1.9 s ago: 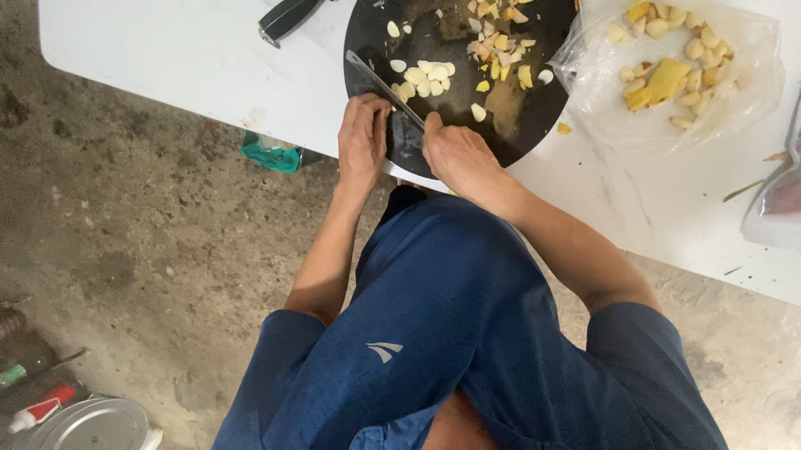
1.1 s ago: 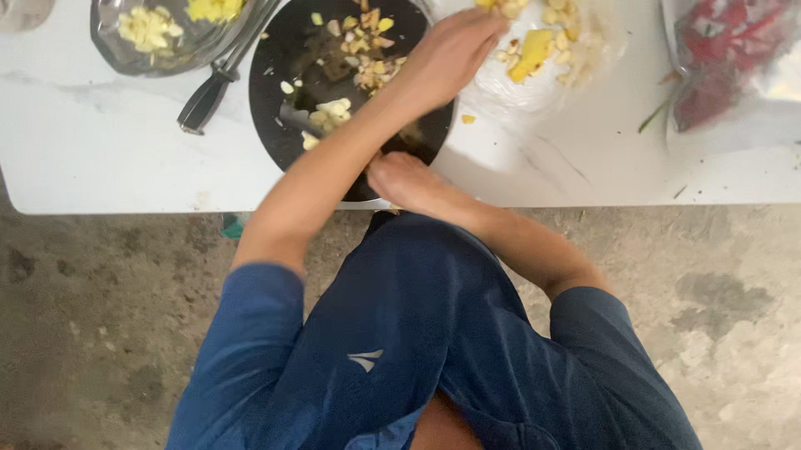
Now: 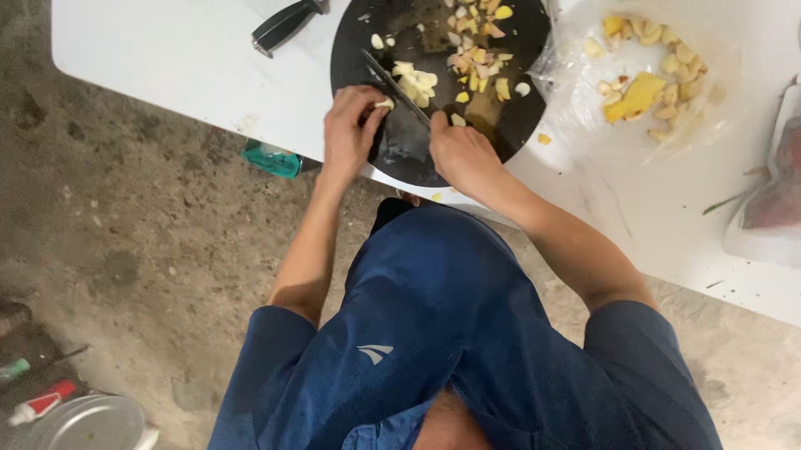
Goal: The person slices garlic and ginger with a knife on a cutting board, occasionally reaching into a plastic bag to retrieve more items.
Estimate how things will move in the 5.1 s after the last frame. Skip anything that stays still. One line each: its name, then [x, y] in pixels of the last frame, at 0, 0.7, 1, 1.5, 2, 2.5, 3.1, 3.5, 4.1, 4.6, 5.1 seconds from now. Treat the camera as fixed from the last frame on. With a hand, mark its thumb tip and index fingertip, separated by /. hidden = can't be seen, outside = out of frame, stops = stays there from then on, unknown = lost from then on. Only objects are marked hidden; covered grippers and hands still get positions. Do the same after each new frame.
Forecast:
kitchen knife with wooden handle: [408, 100] [394, 100] [395, 99] [390, 100] [396, 91] [389, 92] [390, 97] [388, 94] [388, 96] [392, 98] [385, 92]
right hand: [439, 145]/[443, 135] [436, 141]/[434, 129] [438, 140]/[436, 132] [433, 137]/[432, 127] [437, 131]/[435, 122] [431, 128]/[430, 118] [435, 135]/[434, 125] [432, 131]/[430, 119] [433, 132]/[431, 122] [432, 133]/[433, 126] [427, 125]/[427, 112]

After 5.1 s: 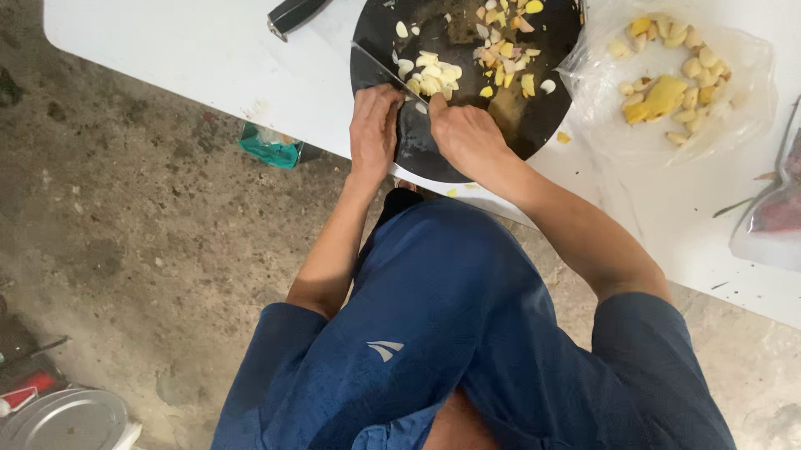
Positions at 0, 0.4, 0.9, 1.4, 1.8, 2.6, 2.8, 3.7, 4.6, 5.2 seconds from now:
kitchen knife with wooden handle: [405, 89] [413, 97] [413, 96] [405, 91] [411, 97] [385, 99] [379, 101] [417, 102] [401, 90] [401, 88]
left hand: [399, 104]/[401, 96] [400, 103]/[401, 96] [398, 103]/[399, 96] [396, 103]/[398, 96] [397, 104]/[398, 97] [622, 74]/[632, 69] [619, 71]/[636, 56] [387, 100]/[388, 91] stops
right hand: [447, 125]/[448, 112] [451, 132]/[456, 123] [444, 130]/[454, 121] [441, 125]/[447, 117] [442, 131]/[450, 122] [422, 162]/[421, 149] [423, 168]/[421, 154] [461, 141]/[458, 130] [441, 131]/[442, 119] [442, 127]/[443, 117]

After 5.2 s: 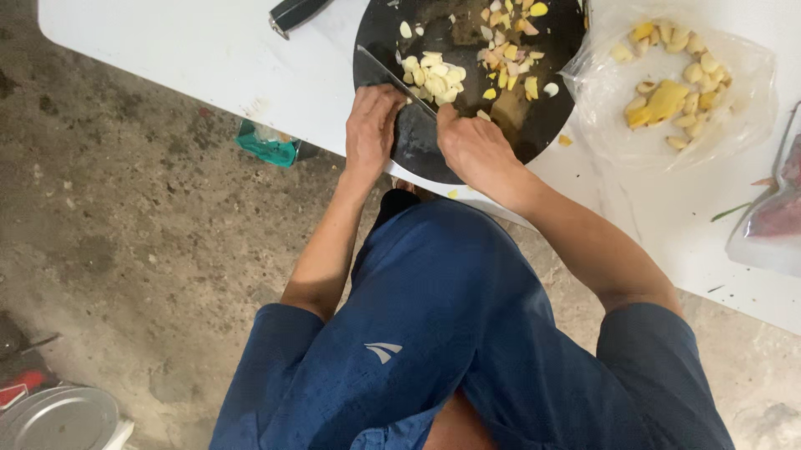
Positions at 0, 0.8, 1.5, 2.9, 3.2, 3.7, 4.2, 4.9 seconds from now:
kitchen knife with wooden handle: [413, 96] [412, 95] [411, 93] [367, 106] [405, 138] [421, 112] [415, 107] [407, 96]
peeled garlic clove: hidden hidden hidden hidden [478, 79] [397, 105] stops
left hand: [400, 104]/[401, 95] [397, 103]/[401, 96] [396, 102]/[399, 96] [673, 67]/[657, 59] [479, 96]/[494, 67] [392, 112]/[393, 97] stops
right hand: [453, 136]/[454, 126] [448, 132]/[452, 123] [442, 130]/[450, 122] [427, 185]/[422, 179] [438, 168]/[433, 152] [459, 152]/[460, 140] [455, 149]/[450, 121] [448, 137]/[447, 126]

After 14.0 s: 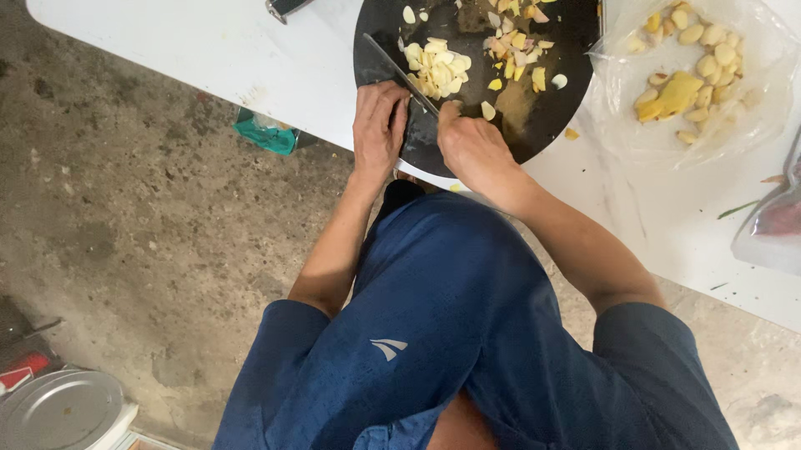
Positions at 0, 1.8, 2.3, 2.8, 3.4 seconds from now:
kitchen knife with wooden handle: [416, 91] [467, 115] outside outside [491, 117]
left hand: [405, 102]/[404, 91] [439, 94]/[430, 50] unknown
right hand: [445, 131]/[455, 117] [467, 150]/[481, 159] outside/[369, 1] [434, 26]/[437, 32] [499, 154]/[511, 164]

